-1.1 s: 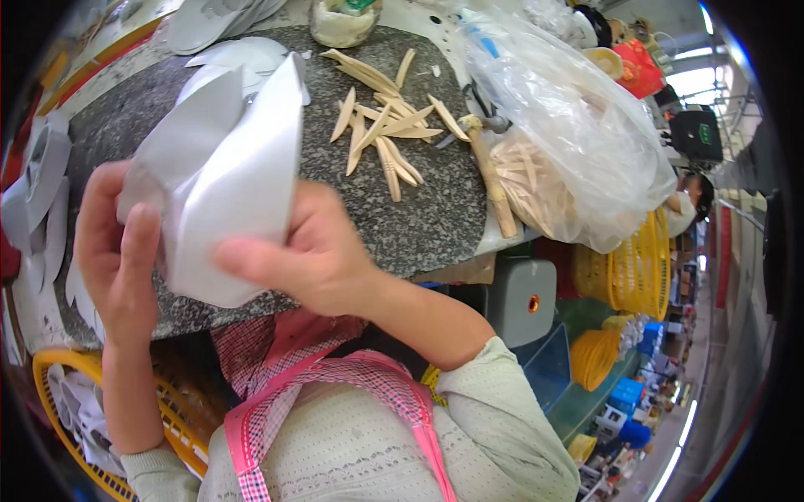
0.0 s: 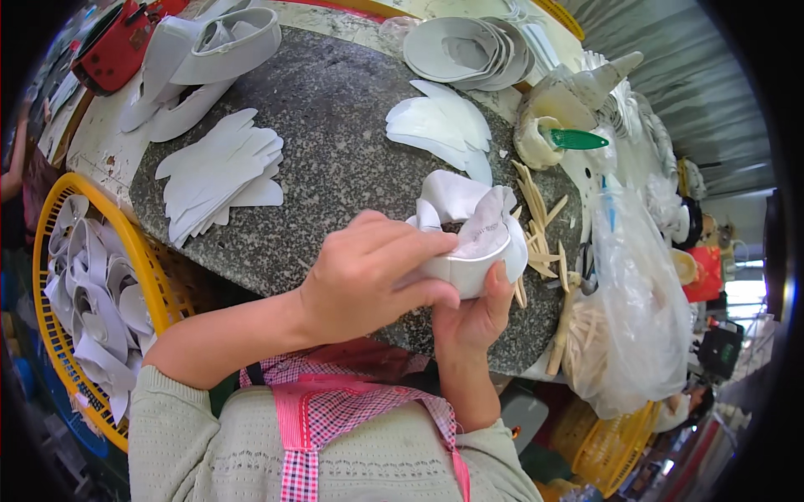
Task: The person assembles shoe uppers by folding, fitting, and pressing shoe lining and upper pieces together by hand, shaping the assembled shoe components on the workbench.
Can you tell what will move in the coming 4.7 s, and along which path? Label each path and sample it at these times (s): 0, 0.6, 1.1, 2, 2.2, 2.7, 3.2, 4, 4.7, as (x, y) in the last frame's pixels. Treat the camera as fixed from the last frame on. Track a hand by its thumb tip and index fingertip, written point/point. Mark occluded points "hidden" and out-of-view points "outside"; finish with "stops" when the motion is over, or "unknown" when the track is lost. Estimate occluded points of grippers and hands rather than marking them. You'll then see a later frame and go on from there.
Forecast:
white satin shoe upper with rhinestone bow: (470, 236) (467, 216) (462, 205) (421, 250) (425, 251) (423, 231) (423, 239) (432, 236) (425, 238)
left hand: (448, 305)/(453, 241) (421, 278)/(418, 248) (419, 260)/(411, 240) (370, 286)/(371, 273) (369, 290)/(369, 276) (378, 258)/(375, 254) (386, 281)/(388, 253) (393, 286)/(388, 270) (381, 282)/(401, 261)
right hand: (497, 265)/(491, 215) (489, 252)/(471, 215) (487, 236)/(477, 202) (439, 253)/(457, 218) (434, 252)/(453, 220) (429, 256)/(440, 222) (441, 260)/(449, 226) (440, 261)/(465, 230) (473, 246)/(457, 215)

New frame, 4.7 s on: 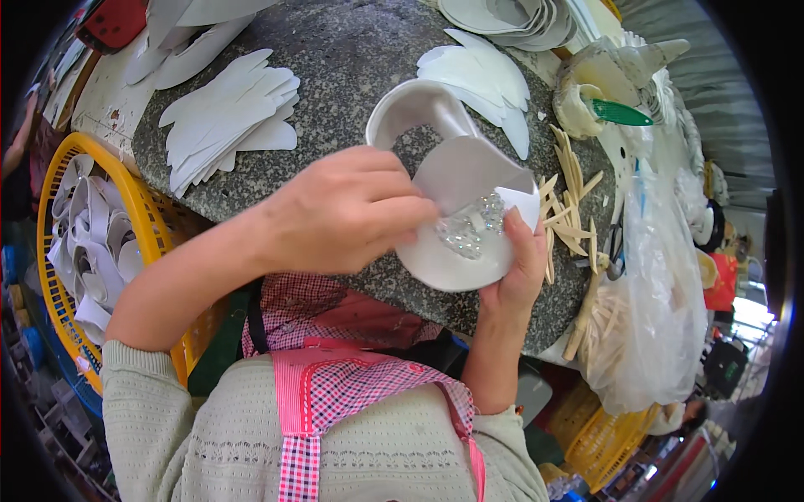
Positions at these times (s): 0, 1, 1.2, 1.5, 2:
white satin shoe upper with rhinestone bow: (457, 195) (451, 179) (462, 210) (470, 198) (474, 225)
left hand: (403, 242)/(429, 219) (427, 255)/(414, 226) (416, 199)/(395, 173) (445, 242)/(447, 207) (422, 276)/(438, 242)
right hand: (511, 211)/(493, 173) (500, 223)/(510, 194) (509, 223)/(516, 190) (502, 234)/(521, 199) (495, 252)/(492, 205)

